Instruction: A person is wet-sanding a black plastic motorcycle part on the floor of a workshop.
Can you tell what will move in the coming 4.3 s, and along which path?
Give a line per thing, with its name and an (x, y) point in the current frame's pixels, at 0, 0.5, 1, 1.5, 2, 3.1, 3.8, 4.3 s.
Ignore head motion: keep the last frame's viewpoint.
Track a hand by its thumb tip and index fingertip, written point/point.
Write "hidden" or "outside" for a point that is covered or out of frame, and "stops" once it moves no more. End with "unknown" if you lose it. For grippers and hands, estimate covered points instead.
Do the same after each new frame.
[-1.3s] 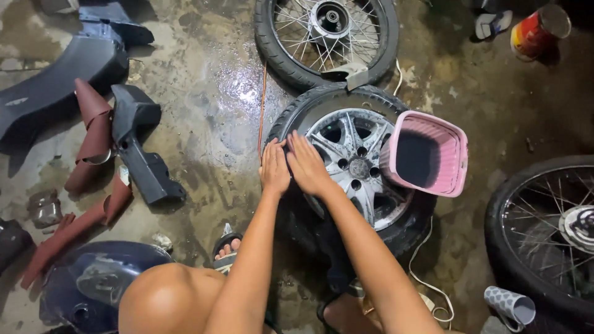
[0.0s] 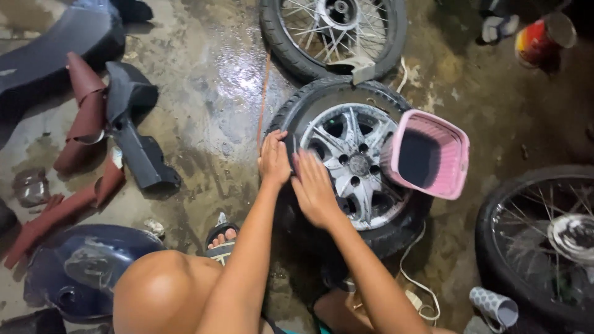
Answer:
black plastic motorcycle fairing part: (316, 221) (315, 205) (310, 207) (310, 207) (319, 207) (323, 200) (324, 199) (314, 202)
small reddish-brown sandpaper piece: hidden (298, 176) (309, 172) (313, 168) (319, 159) (425, 161) (413, 151) (319, 172)
left hand: (279, 142)/(286, 135) (279, 141)/(285, 135) (285, 141)/(286, 135) (288, 142)/(286, 134) (294, 145)/(282, 132) (291, 144)/(277, 128) stops
right hand: (293, 180)/(296, 156) (285, 203)/(294, 167) (291, 194)/(306, 161) (293, 187)/(311, 155) (303, 165)/(319, 148) (441, 151)/(429, 144) (407, 156)/(411, 141) (309, 185)/(319, 159)

